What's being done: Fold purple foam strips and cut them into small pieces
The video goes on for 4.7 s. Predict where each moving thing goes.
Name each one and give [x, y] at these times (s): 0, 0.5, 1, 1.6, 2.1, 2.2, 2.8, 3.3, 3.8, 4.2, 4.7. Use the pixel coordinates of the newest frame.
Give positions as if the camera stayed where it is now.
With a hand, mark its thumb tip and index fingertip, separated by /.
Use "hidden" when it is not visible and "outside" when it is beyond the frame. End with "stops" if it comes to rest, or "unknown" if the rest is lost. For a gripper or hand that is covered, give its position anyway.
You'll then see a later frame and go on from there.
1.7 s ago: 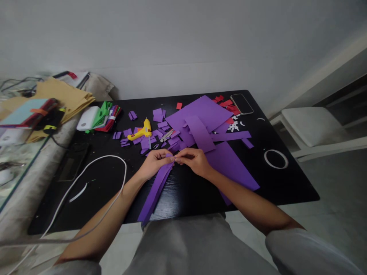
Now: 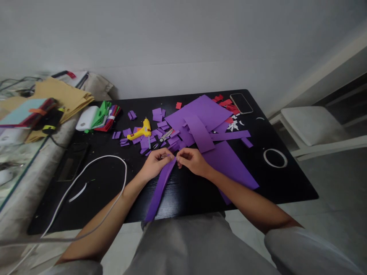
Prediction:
long purple foam strip: [160, 186] [161, 178] [160, 177] [165, 171] [167, 166] [168, 166] [167, 167] stops
right hand: [175, 158]/[178, 159] [178, 153]/[180, 154] [178, 153]/[179, 157] [180, 149]/[183, 152] [176, 153]/[181, 158] [177, 153]/[181, 158] [177, 154]/[180, 160] [175, 156]/[179, 161] [175, 156]/[179, 160] [176, 155]/[180, 159] [180, 149]/[183, 157]

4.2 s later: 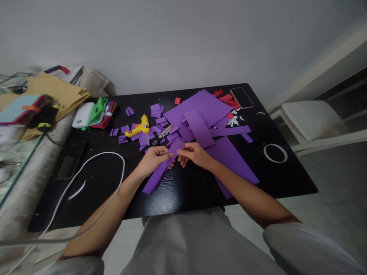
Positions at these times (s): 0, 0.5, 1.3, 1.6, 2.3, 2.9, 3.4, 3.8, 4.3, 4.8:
long purple foam strip: [165, 165] [165, 166] [172, 155] [173, 155] [173, 157] [174, 152] [177, 149] [177, 149] [185, 139] [184, 142]
right hand: [175, 152]/[179, 156] [179, 145]/[183, 153] [178, 144]/[182, 150] [174, 152]/[176, 156] [174, 152]/[177, 159] [176, 148]/[179, 155] [177, 145]/[181, 151] [174, 151]/[177, 155] [183, 139]/[185, 145] [181, 142]/[183, 146]

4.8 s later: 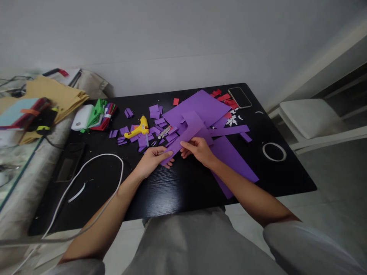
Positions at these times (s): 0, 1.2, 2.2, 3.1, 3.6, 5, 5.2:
long purple foam strip: [183, 142] [182, 144] [188, 138] [185, 139] [192, 133] stops
right hand: [180, 143]/[182, 147] [174, 152]/[175, 156] [178, 145]/[180, 149] [176, 148]/[178, 151] [182, 141]/[183, 145] [180, 143]/[182, 147] [178, 145]/[181, 148]

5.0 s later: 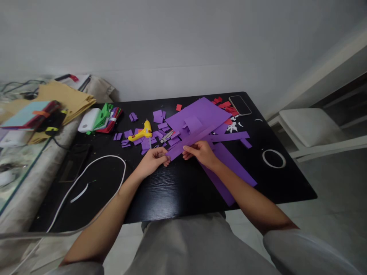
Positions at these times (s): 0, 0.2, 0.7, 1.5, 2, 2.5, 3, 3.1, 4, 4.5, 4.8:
long purple foam strip: [194, 137] [194, 139] [183, 146] [181, 150] [181, 151] [173, 163] [170, 175] [170, 175] [168, 178] [171, 169] [183, 150]
left hand: [171, 158]/[168, 157] [172, 156]/[169, 156] [178, 156]/[174, 158] [179, 157]/[173, 159] [179, 160]/[172, 161] [179, 159]/[171, 162] [178, 158]/[169, 162] [178, 158]/[171, 163] [178, 159]/[170, 163] [178, 160]/[171, 164] [176, 161]/[170, 164]
right hand: [182, 147]/[184, 151] [181, 148]/[183, 152] [177, 152]/[182, 156] [176, 155]/[178, 158] [185, 142]/[190, 148] [181, 147]/[184, 152] [177, 154]/[180, 158] [176, 156]/[180, 160] [177, 154]/[179, 157] [182, 146]/[184, 149] [196, 133]/[197, 136]

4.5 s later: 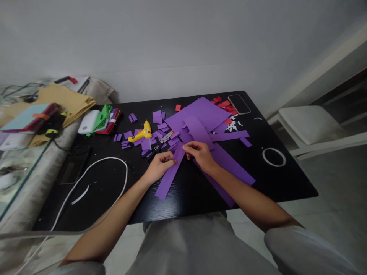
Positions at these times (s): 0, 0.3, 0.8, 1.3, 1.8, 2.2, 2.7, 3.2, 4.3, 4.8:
long purple foam strip: [171, 169] [183, 150] [183, 140] [187, 143] [187, 143] [174, 157] [170, 179] [172, 178] [164, 175] [163, 179]
left hand: [178, 160]/[171, 164] [176, 161]/[170, 164] [168, 151]/[165, 152] [174, 154]/[170, 153] [171, 152]/[169, 152] [163, 146]/[164, 145] [178, 162]/[176, 164] [180, 165]/[179, 164] [174, 151]/[174, 157] [178, 157]/[175, 159]
right hand: [182, 147]/[184, 149] [196, 133]/[197, 136] [203, 127]/[205, 132] [178, 151]/[181, 154] [181, 149]/[180, 154] [179, 157]/[171, 152] [178, 153]/[179, 152] [177, 156]/[179, 153] stops

